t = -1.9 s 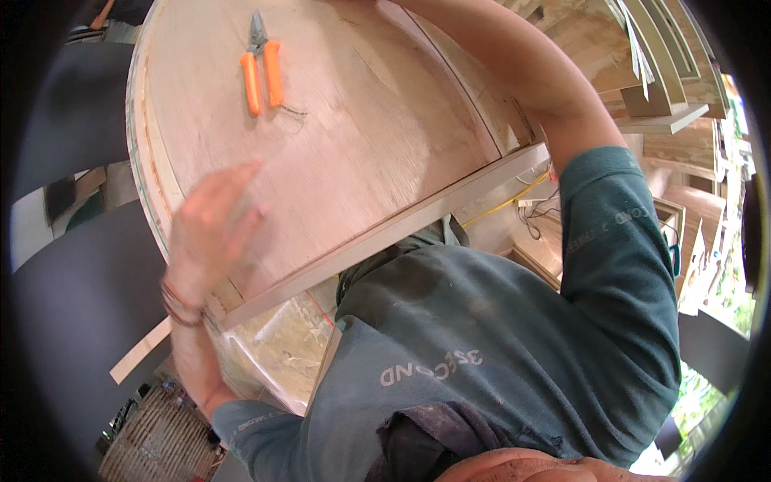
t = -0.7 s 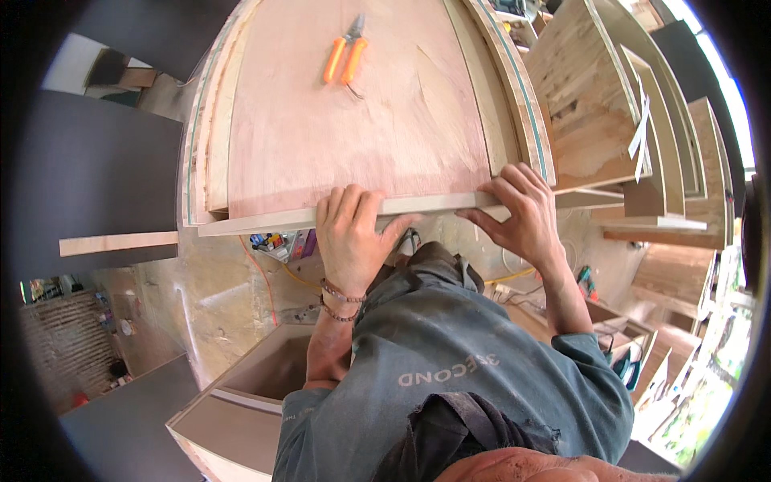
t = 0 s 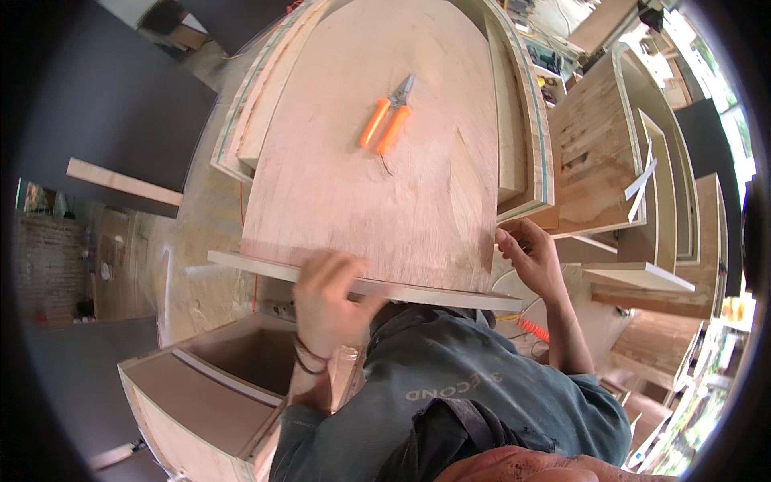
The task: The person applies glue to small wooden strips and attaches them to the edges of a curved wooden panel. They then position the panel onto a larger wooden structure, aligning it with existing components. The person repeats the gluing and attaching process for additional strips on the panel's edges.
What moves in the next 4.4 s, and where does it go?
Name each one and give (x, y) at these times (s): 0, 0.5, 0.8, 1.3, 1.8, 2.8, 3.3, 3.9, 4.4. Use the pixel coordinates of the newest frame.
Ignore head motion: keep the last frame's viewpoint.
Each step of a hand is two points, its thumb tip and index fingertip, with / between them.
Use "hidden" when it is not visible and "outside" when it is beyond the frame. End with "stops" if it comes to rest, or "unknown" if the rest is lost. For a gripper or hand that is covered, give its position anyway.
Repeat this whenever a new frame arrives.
plywood panel with cut corners: (383, 145) (388, 145) (390, 137) (374, 119) (303, 86) (289, 100) (278, 94) (266, 96) (266, 96)
orange-handled snips: (389, 113) (388, 116) (391, 110) (378, 95) (304, 65) (289, 63) (276, 65) (287, 56) (287, 56)
left hand: (393, 285)/(359, 265) (253, 178)/(244, 202) (249, 165)/(242, 205) (228, 154)/(225, 198) (188, 125)/(190, 161) (186, 136)/(183, 155) (180, 130)/(173, 143) (145, 167)/(132, 168) (177, 456)/(183, 461)
right hand: (494, 237)/(496, 236) (464, 203)/(458, 199) (468, 203)/(463, 196) (467, 194)/(461, 185) (369, 130)/(382, 140) (353, 128)/(353, 133) (331, 133)/(333, 145) (376, 116)/(362, 129) (406, 165)/(410, 164)

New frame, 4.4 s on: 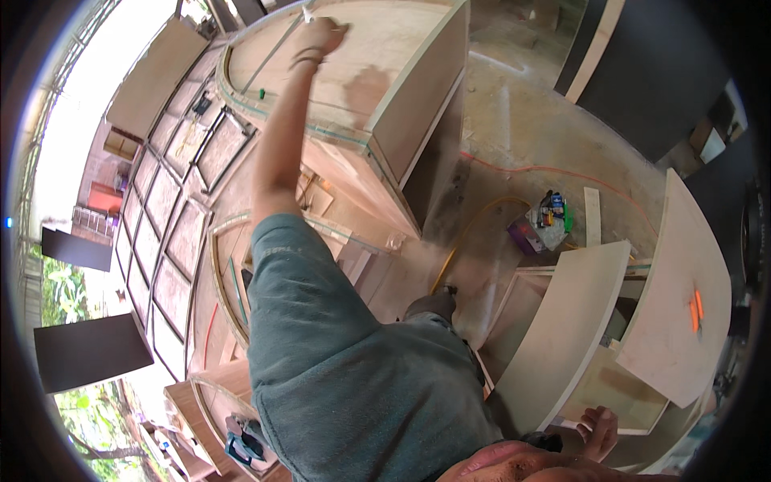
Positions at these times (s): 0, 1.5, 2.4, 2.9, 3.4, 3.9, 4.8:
small white glue bottle: (308, 12) (308, 12) (308, 12) outside (584, 125) (584, 476) (559, 441)
small thin wooden strip: hidden hidden hidden (281, 8) outside (593, 402) (547, 406)
left hand: (342, 27)/(329, 32) (283, 43)/(285, 42) (297, 25)/(295, 25) (285, 13)/(285, 13) outside (585, 394)/(604, 392) (546, 403)/(551, 395)
right hand: (608, 409)/(601, 405) (569, 386)/(589, 397) (310, 30)/(327, 19) (327, 10)/(338, 14) (544, 132)/(572, 157) (577, 441)/(578, 455) (553, 412)/(547, 422)

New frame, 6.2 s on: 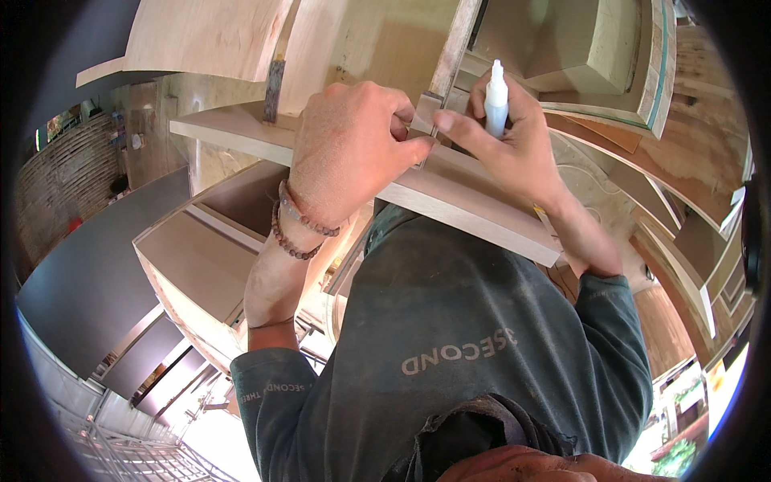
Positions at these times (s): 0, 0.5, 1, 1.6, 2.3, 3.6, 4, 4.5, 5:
small white glue bottle: (496, 102) (488, 136) (456, 150) (482, 114) (520, 84) (521, 77) (526, 87) (557, 94) (580, 61)
small thin wooden strip: (424, 118) (365, 67) (390, 64) (381, 69) (420, 114) (418, 116) (415, 112) (420, 131) (420, 131)
left hand: (423, 151)/(403, 124) (368, 75)/(358, 59) (381, 83)/(366, 55) (395, 99)/(361, 65) (424, 149)/(394, 135) (427, 149)/(395, 134) (437, 151)/(390, 103) (459, 188)/(415, 148) (502, 202)/(450, 160)
right hand: (447, 122)/(468, 111) (478, 164)/(483, 126) (466, 171)/(454, 135) (487, 134)/(479, 97) (501, 103)/(507, 69) (509, 97)/(502, 67) (517, 102)/(504, 71) (548, 112)/(539, 74) (565, 85)/(566, 41)

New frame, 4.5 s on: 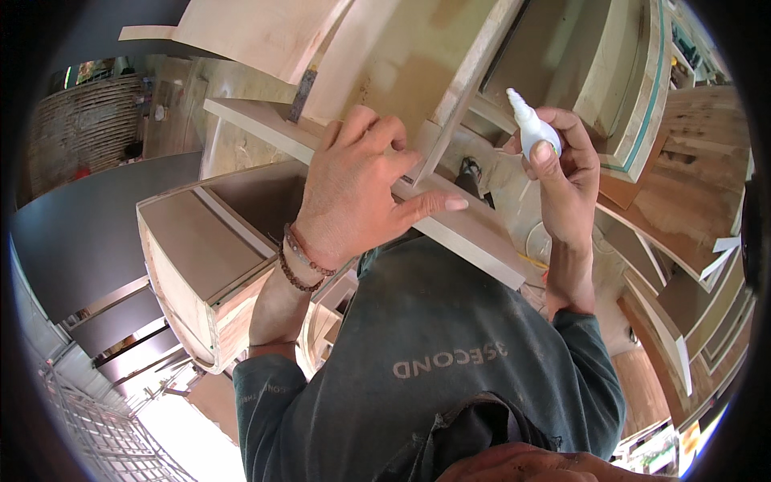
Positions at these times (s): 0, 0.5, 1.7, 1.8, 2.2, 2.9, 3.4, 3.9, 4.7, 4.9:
plywood panel with cut corners: (259, 30) (259, 30) (259, 30) (259, 30) (259, 30) outside outside outside outside outside
small white glue bottle: (535, 130) (559, 102) (202, 306) (186, 310) (157, 318) hidden hidden hidden hidden hidden
left hand: (442, 207)/(411, 167) (477, 224)/(440, 183) (472, 225)/(466, 140) (484, 216)/(479, 127) (269, 159)/(263, 134) outside outside outside outside outside
right hand: (527, 147)/(528, 116) (543, 124)/(552, 86) (213, 303)/(211, 297) (202, 302)/(198, 295) (139, 149)/(141, 124) outside outside outside (602, 72)/(638, 82) (603, 75)/(636, 84)

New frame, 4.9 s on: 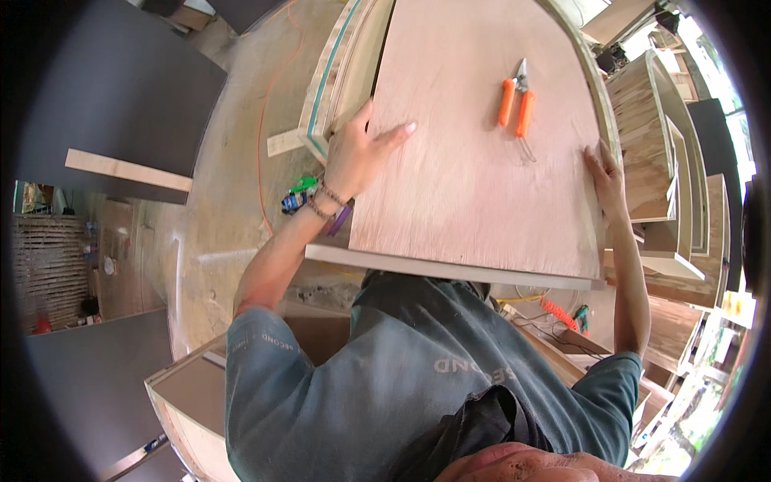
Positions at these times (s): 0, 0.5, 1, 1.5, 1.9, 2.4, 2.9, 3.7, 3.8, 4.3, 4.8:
plywood panel with cut corners: (492, 120) (484, 120) (485, 128) (480, 130) (478, 139) (477, 137) (482, 128) (484, 126) (484, 128) (481, 104) (475, 71)
orange-handled snips: (518, 98) (511, 99) (505, 102) (504, 105) (504, 105) (502, 105) (505, 104) (506, 102) (511, 108) (501, 75) (499, 44)
wooden drawer with pale front: (458, 271) (458, 271) (458, 271) (458, 271) (458, 271) (458, 271) (458, 271) (458, 271) (458, 271) (461, 243) (468, 183)
left hand: (416, 127)/(388, 107) (407, 128)/(388, 109) (373, 166)/(357, 134) (345, 219)/(350, 207) (329, 237)/(336, 226) (326, 239)/(330, 230) (349, 240)/(347, 241) (356, 237)/(351, 240) (351, 224)/(353, 228) (349, 227)/(309, 173) (344, 166)/(303, 118)
right hand: (588, 151)/(597, 142) (581, 149)/(592, 143) (581, 186)/(591, 175) (577, 220)/(578, 219) (571, 260)/(569, 263) (573, 259)/(577, 265) (578, 262)/(576, 266) (582, 266)/(581, 268) (582, 264)/(580, 265) (577, 268)/(591, 226) (589, 219)/(612, 182)

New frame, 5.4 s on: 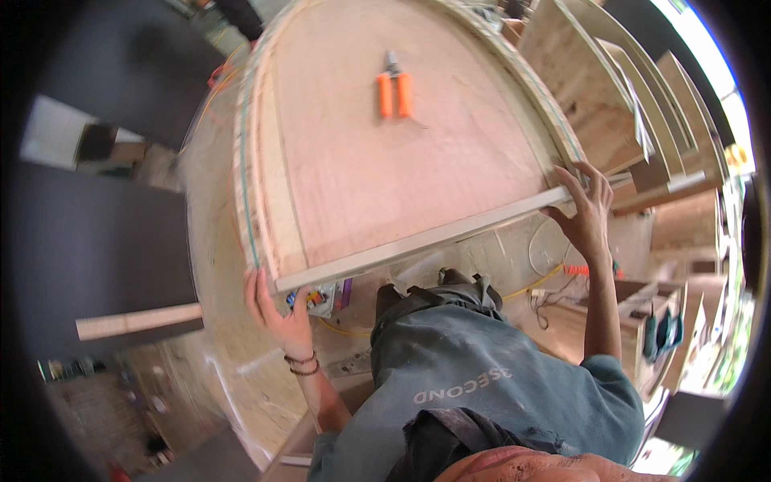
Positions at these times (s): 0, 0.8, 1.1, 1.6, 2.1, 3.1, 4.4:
left hand: (307, 284)/(262, 267) (366, 271)/(319, 226) (371, 242)/(332, 203) (333, 104)/(296, 88) (361, 71)/(333, 50) (330, 64)/(295, 53) (385, 63)/(374, 28)
right hand: (552, 213)/(562, 169) (541, 218)/(566, 169) (538, 217)/(562, 172) (537, 214)/(558, 175) (561, 181)/(560, 155) (458, 57)/(450, 49) (531, 139)/(531, 121)

